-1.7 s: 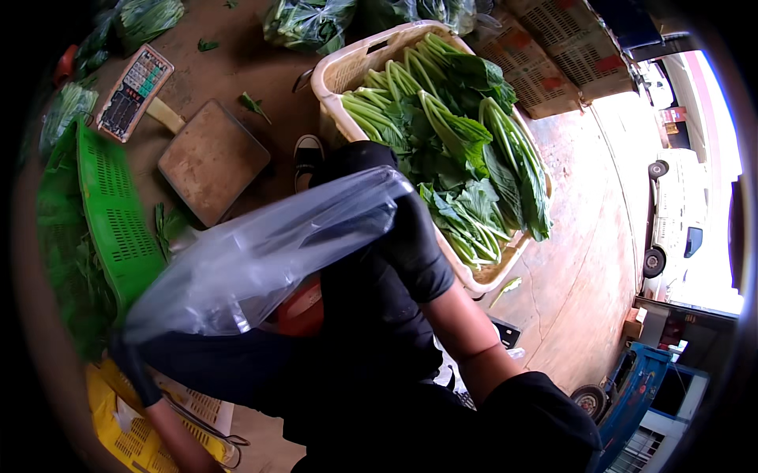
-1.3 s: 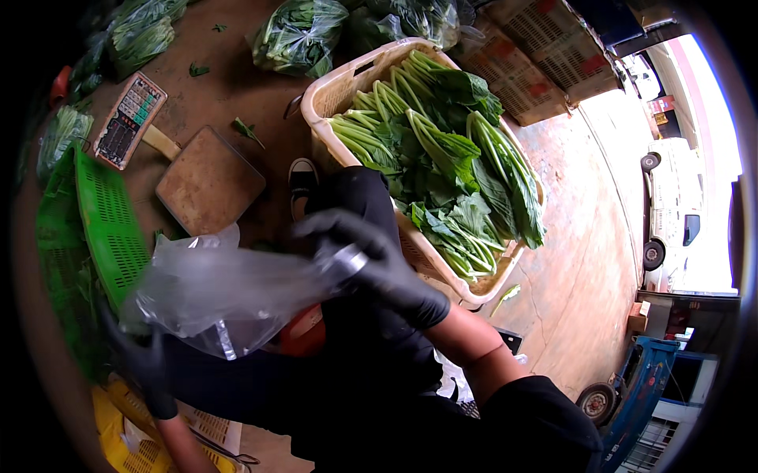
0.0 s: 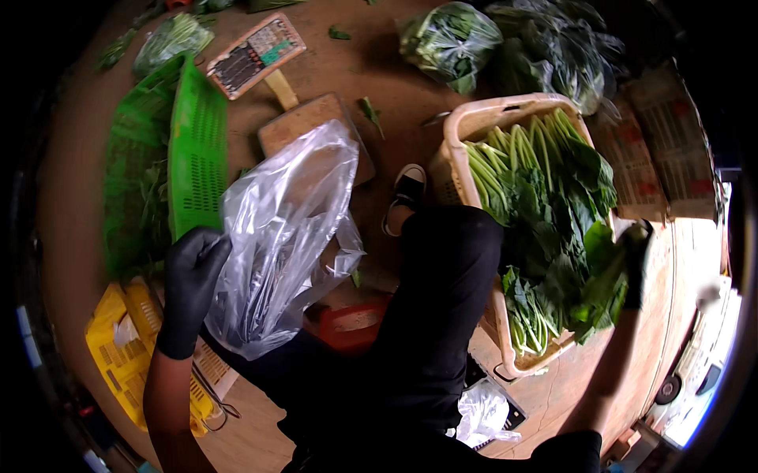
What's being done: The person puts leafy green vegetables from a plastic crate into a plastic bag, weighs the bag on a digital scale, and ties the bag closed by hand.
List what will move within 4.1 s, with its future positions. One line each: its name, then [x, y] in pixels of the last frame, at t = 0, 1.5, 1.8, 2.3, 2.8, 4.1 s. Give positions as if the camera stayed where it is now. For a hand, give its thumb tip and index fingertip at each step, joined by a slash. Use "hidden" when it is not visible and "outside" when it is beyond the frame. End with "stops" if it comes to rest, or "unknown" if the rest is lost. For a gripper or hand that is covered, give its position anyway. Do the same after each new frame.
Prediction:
clear plastic bag: [284, 236] [276, 308] [260, 267] [300, 227] [295, 201] [286, 183]
bunch of leafy greens: [600, 284] [344, 306] [325, 280] [340, 235] [304, 196] [302, 169]
left hand: [229, 249]/[227, 254] [155, 299]/[156, 292] [254, 411]/[210, 373] [267, 406]/[258, 394] [194, 240]/[190, 223] [208, 216]/[215, 210]
right hand: [620, 219]/[630, 212] [389, 295]/[386, 277] [384, 256]/[380, 241] [391, 151]/[395, 143] [346, 161]/[345, 155] [527, 165]/[540, 143]

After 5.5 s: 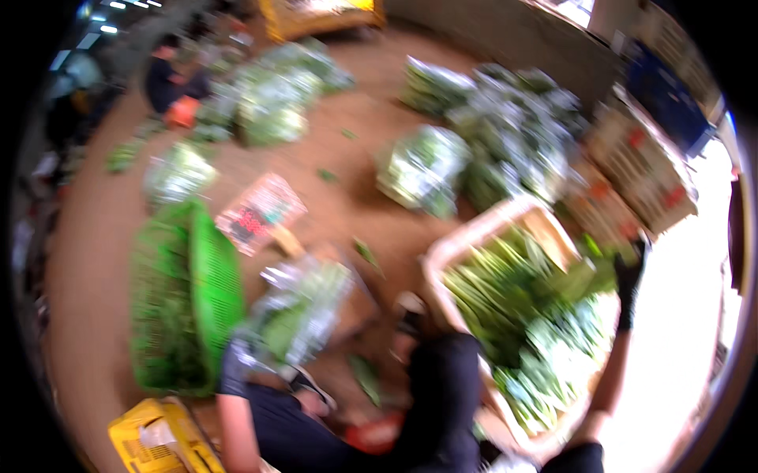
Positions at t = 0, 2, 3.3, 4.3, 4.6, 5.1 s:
clear plastic bag: [296, 310] [278, 338] [247, 319] [256, 322] [256, 318] [302, 311]
bunch of leafy greens: [580, 274] [323, 320] [254, 317] [259, 321] [259, 319] [298, 309]
left hand: [246, 348]/[247, 343] [257, 398]/[255, 392] [190, 319]/[211, 315] [197, 336]/[212, 325] [199, 334]/[214, 325] [206, 330]/[218, 325]
right hand: [612, 251]/[628, 235] [327, 258]/[330, 257] [354, 380]/[352, 372] [349, 317]/[341, 314] [320, 315]/[317, 303] [341, 252]/[341, 247]

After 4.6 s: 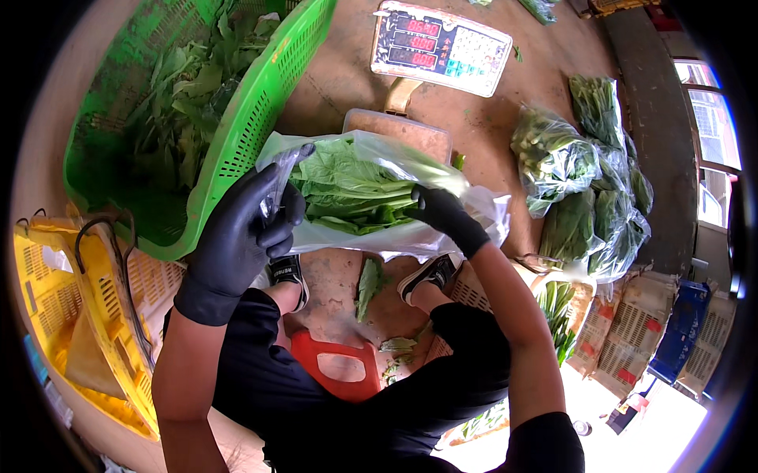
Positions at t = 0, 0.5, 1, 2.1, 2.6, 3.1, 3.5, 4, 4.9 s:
clear plastic bag: [379, 195] [396, 195] [421, 217] [422, 172] [416, 171] [416, 171] [416, 171] [416, 171] [404, 170]
bunch of leafy greens: [361, 183] [384, 182] [413, 199] [405, 174] [401, 177] [401, 177] [401, 177] [401, 177] [391, 176]
bunch of leafy greens: hidden hidden hidden hidden [468, 397] [461, 398] [511, 448] [527, 435] [476, 284]
left hand: [260, 168]/[301, 162] [286, 171]/[315, 170] [340, 171]/[373, 162] [341, 156]/[335, 143] [281, 149]/[296, 134] [340, 160]/[349, 150] [490, 442]/[524, 421] [567, 470]/[592, 433] [404, 101]/[402, 109]
right hand: [409, 217]/[414, 198] [493, 181]/[494, 175] [514, 253]/[523, 231] [441, 433]/[473, 427] [453, 433]/[480, 421] [457, 436]/[474, 428] [516, 468]/[531, 463] outside/[593, 432] [488, 263]/[467, 247]

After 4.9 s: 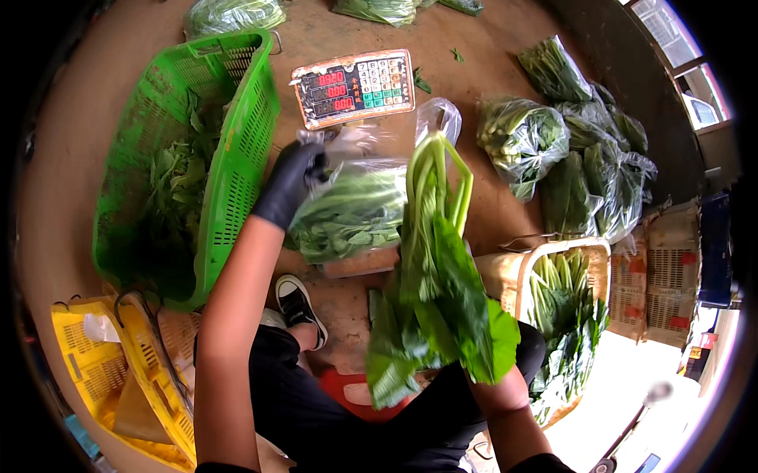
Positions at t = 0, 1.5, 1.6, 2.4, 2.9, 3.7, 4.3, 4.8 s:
clear plastic bag: [355, 201] [353, 248] [351, 249] [381, 235] [372, 239] [360, 226] [354, 218] [366, 228]
bunch of leafy greens: [438, 278] [355, 246] [349, 247] [387, 223] [400, 229] hidden hidden hidden
left hand: [316, 147]/[318, 154] [237, 296]/[253, 258] [234, 294]/[250, 252] [334, 209]/[344, 186] [409, 232]/[413, 219] [316, 149]/[333, 149] [357, 213]/[360, 191] [338, 166]/[346, 174]
right hand: [418, 252]/[396, 245] [482, 203]/[479, 203] [488, 202]/[483, 203] [456, 224]/[442, 224] [438, 212]/[411, 203] [375, 264]/[380, 259] [388, 230]/[369, 172] [362, 274]/[361, 267]

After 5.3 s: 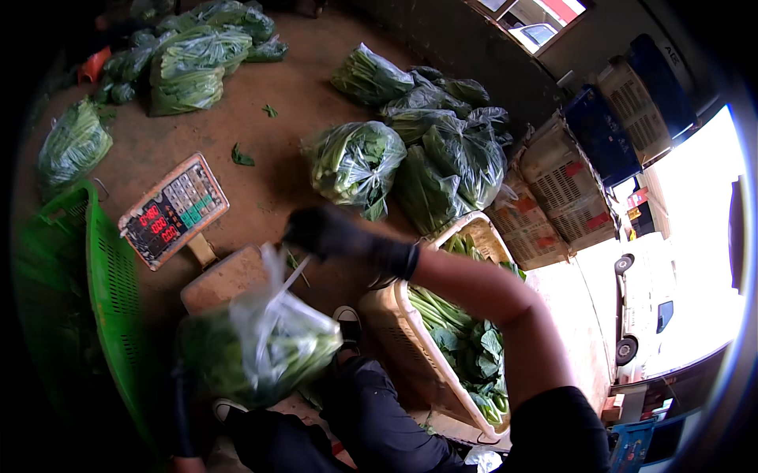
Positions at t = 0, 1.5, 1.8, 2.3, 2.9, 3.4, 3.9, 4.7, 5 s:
clear plastic bag: hidden hidden hidden hidden outside [293, 458] [414, 404] [469, 437] [448, 455]
left hand: [175, 375]/[184, 369] outside outside [282, 472]/[274, 467] outside outside [287, 447]/[279, 427] [431, 456]/[422, 459] outside
right hand: [302, 245]/[299, 241] [484, 384]/[477, 366] [483, 379]/[474, 360] [484, 385]/[472, 368] [427, 442]/[409, 431] outside [507, 393]/[512, 368] [551, 369]/[556, 354] outside/[441, 468]

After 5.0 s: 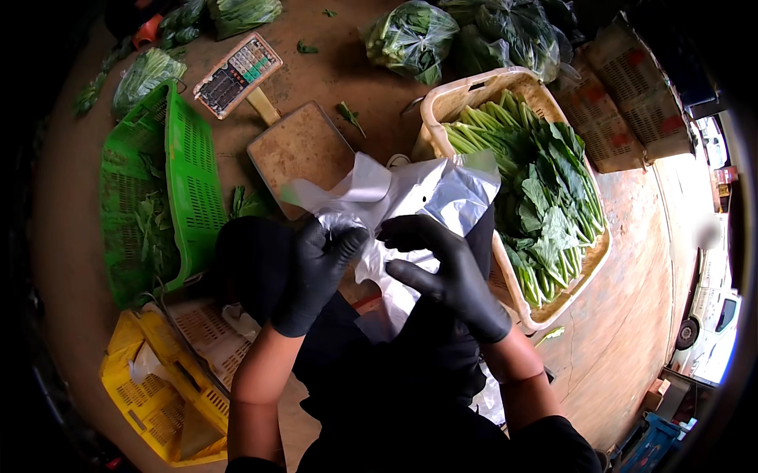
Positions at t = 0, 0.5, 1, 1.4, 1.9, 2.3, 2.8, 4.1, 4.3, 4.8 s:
clear plastic bag: [403, 219] [319, 262] [300, 188] [247, 168] [284, 154] [276, 173] [288, 144] [298, 238] [357, 259] [337, 217]
bunch of leafy greens: hidden [571, 174] [571, 174] [571, 174] [569, 175] [575, 173] [649, 154] [336, 258] [367, 265] [384, 243]
left hand: [366, 235]/[360, 240] [164, 225]/[154, 203] [218, 189]/[214, 178] [175, 196]/[175, 192] [233, 163]/[234, 164] [212, 183]/[212, 162] [199, 128]/[207, 125] [323, 443]/[313, 432] [293, 442]/[268, 425] [222, 327]/[205, 310]
right hand: [386, 265]/[392, 239] [476, 264]/[474, 252] [570, 231]/[586, 220] [597, 224]/[587, 234] [601, 223]/[601, 233] [602, 221]/[606, 230] [690, 203]/[711, 195] [338, 89]/[323, 74] [412, 125]/[393, 104] [502, 105]/[490, 85]

